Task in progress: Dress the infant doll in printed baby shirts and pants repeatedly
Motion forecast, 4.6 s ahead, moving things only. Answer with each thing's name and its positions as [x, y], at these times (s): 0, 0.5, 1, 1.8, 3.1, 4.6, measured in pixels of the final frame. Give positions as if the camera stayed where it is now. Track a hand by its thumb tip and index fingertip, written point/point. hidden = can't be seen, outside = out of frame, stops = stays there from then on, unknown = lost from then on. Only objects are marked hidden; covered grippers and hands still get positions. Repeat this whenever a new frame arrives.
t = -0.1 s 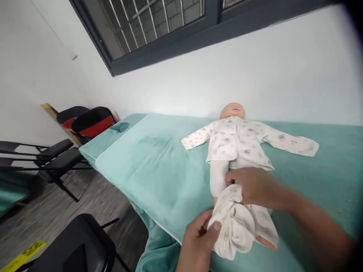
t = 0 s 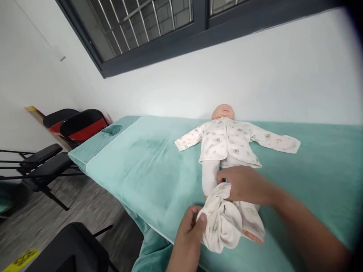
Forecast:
printed baby pants: [230, 217] [227, 201] [215, 183] [224, 185] [225, 185] [221, 173]
printed baby shirt: [228, 141] [228, 141] [228, 141] [226, 132] [250, 131] [250, 131]
infant doll: [228, 157] [231, 155] [227, 148] [228, 144] [228, 144] [216, 136]
left hand: [207, 211]/[209, 215] [196, 158]/[198, 168] [202, 134]/[204, 143] [214, 150]/[213, 146] [209, 146]/[207, 146] [206, 146]/[204, 151]
right hand: [226, 191]/[228, 191] [222, 180]/[228, 185] [217, 168]/[217, 165] [234, 148]/[242, 148] [252, 153]/[255, 157] unknown

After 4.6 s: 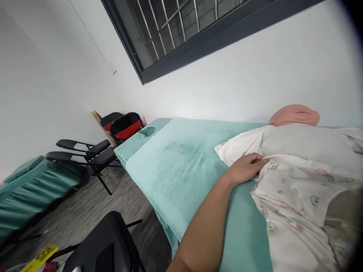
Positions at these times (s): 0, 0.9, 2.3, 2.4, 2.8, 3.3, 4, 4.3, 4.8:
printed baby pants: [312, 212] [330, 221] [327, 218] [325, 218] [334, 220] [310, 201] [316, 191] [311, 182] [315, 195]
infant doll: [306, 151] [318, 153] [312, 156] [310, 156] [312, 152] [303, 153] [302, 152] [302, 152] [296, 160]
left hand: [274, 161]/[265, 167] [278, 153]/[276, 156] [271, 150]/[267, 151] [268, 148]/[265, 149] [278, 143]/[280, 140] [269, 126]/[269, 130] [270, 123]/[265, 124] [273, 123]/[270, 123] [265, 141]/[270, 131]

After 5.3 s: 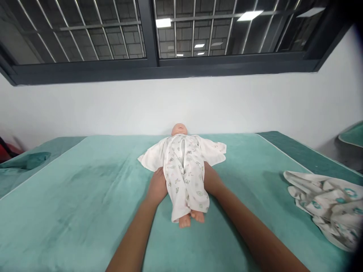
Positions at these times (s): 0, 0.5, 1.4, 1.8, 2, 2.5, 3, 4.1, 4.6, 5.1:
printed baby pants: [185, 178] [186, 180] [188, 186] stops
printed baby shirt: [210, 150] [210, 150] [205, 153] [195, 157] [183, 157] [184, 155] [184, 161] stops
left hand: [173, 177]/[176, 171] [170, 177]/[172, 174] [152, 172]/[152, 166] [151, 168]/[145, 163] [151, 168]/[145, 164] [186, 162]/[187, 169] [180, 136]/[179, 139] [183, 133]/[184, 135] [181, 136]/[184, 136] [182, 137]/[184, 135]

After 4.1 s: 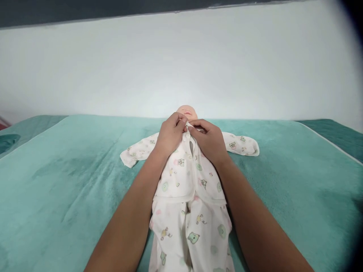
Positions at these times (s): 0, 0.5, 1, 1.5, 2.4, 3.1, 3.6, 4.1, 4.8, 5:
printed baby shirt: [190, 168] [191, 169] [191, 169] [191, 168] [193, 166] [191, 165] [192, 166] [191, 162] stops
left hand: [187, 120]/[189, 123] [184, 123]/[190, 125] [186, 126]/[189, 122] [187, 126]/[188, 120] [193, 137]/[188, 145] [193, 132]/[187, 139] [193, 130]/[187, 140] [192, 125]/[184, 137] [191, 122]/[185, 134] [194, 124]/[187, 135]
right hand: [193, 128]/[188, 127] [190, 130]/[184, 133] [196, 126]/[190, 126] [193, 129]/[190, 125] [199, 141]/[209, 145] [196, 130]/[202, 136] [192, 130]/[194, 134] stops

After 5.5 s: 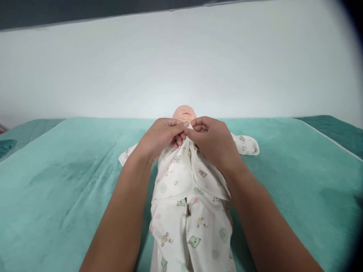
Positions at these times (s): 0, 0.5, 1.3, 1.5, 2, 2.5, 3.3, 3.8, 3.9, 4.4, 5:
printed baby shirt: [189, 166] [189, 167] [188, 162] [185, 163] [187, 161] [188, 165] [188, 165] [186, 164] [185, 164] [187, 164] [187, 158]
left hand: [193, 124]/[185, 137] [189, 129]/[185, 138] [183, 164]/[186, 160] [180, 165]/[181, 164] [188, 176]/[190, 170] [187, 167]/[187, 166] [187, 165]/[186, 168] [189, 168]/[186, 169] [188, 167]/[185, 167] [146, 154]/[148, 140] [132, 160]/[126, 152]
right hand: [188, 130]/[190, 132] [188, 137]/[187, 127] [194, 170]/[196, 173] [196, 166]/[199, 175] [197, 166]/[200, 175] [195, 163]/[200, 175] [192, 165]/[192, 171] [188, 171]/[191, 167] [189, 169]/[191, 166] [232, 142]/[236, 133] [251, 148]/[251, 148]

